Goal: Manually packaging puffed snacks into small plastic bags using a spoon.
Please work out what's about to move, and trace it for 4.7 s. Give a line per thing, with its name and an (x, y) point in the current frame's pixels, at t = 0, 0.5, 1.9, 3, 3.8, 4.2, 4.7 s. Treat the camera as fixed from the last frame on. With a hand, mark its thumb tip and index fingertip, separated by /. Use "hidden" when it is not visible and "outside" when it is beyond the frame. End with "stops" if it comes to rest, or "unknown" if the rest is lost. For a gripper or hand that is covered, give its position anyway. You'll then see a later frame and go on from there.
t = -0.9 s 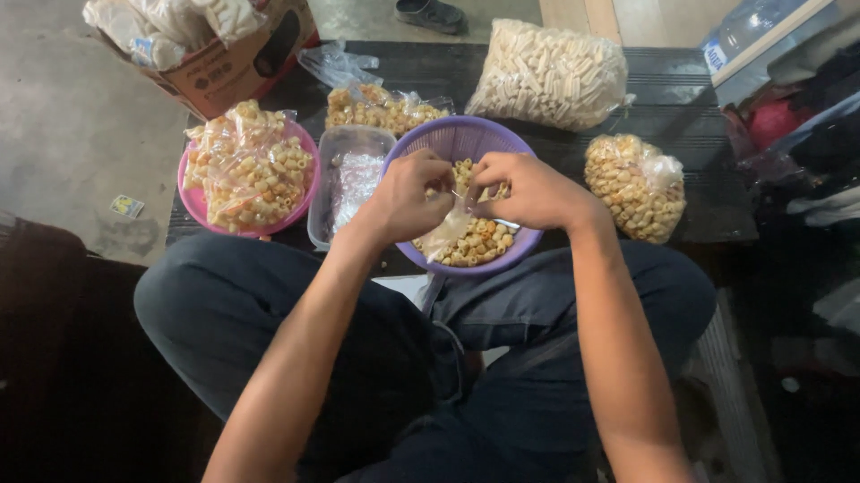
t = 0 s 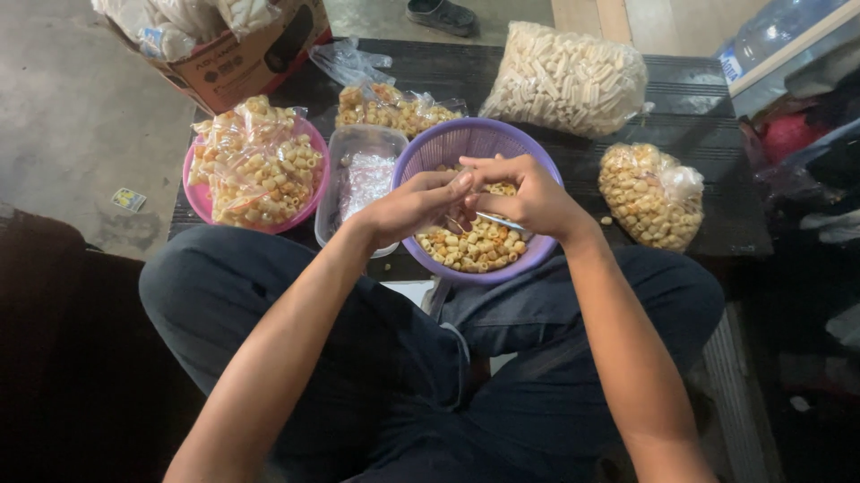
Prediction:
small clear plastic bag: (461, 209) (450, 206) (429, 178) (430, 157) (434, 176) (443, 177) (426, 171)
metal spoon: (500, 221) hidden (460, 206) (448, 211) (479, 184) (464, 153) (471, 172)
left hand: (472, 177)/(487, 194) (476, 191)/(478, 192) (452, 191)/(439, 183) (453, 167)/(433, 168) (451, 187)/(435, 174) (464, 194)/(442, 181) (454, 185)/(446, 172)
right hand: (462, 206)/(467, 208) (461, 206)/(464, 205) (482, 213)/(479, 212) (475, 211)/(467, 215) (508, 180)/(497, 185) (503, 149)/(488, 152) (502, 171)/(489, 172)

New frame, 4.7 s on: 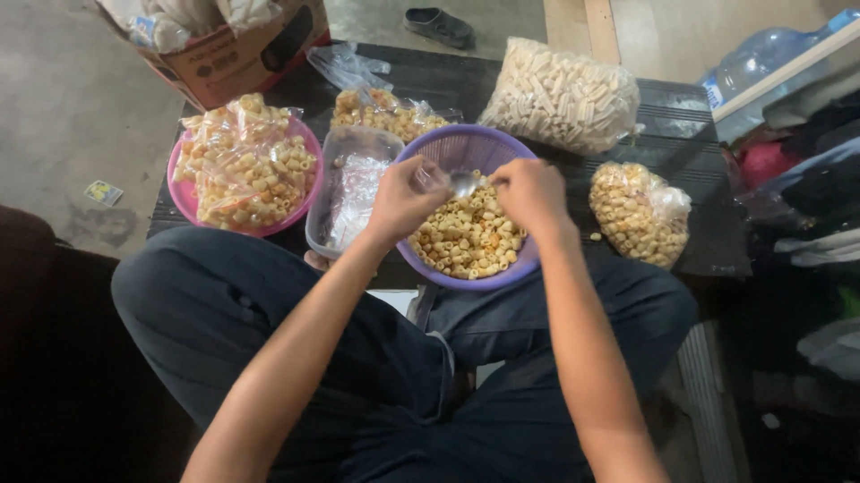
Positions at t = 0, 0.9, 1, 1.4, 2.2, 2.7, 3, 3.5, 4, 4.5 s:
small clear plastic bag: (429, 180) (423, 178) (424, 179) (421, 193) (442, 198) (424, 188) (421, 180) (391, 164) (390, 163) (431, 222)
metal spoon: (473, 184) (448, 222) (448, 223) (465, 210) (461, 196) (491, 160) (475, 167) (473, 178) (471, 184) hidden
left hand: (457, 196)/(449, 182) (449, 187)/(440, 179) (448, 189)/(442, 178) (426, 196)/(422, 185) (468, 214)/(459, 195) (465, 177)/(452, 164) (458, 185)/(438, 167) (437, 155)/(407, 144) (437, 154)/(415, 140) (441, 176)/(463, 181)
right hand: (502, 184)/(489, 185) (471, 219)/(459, 222) (469, 219)/(455, 222) (496, 215)/(483, 214) (493, 196)/(471, 199) (531, 173)/(518, 171) (511, 179)/(499, 176) (505, 186)/(495, 185) (502, 193)/(493, 189) (451, 216)/(450, 191)

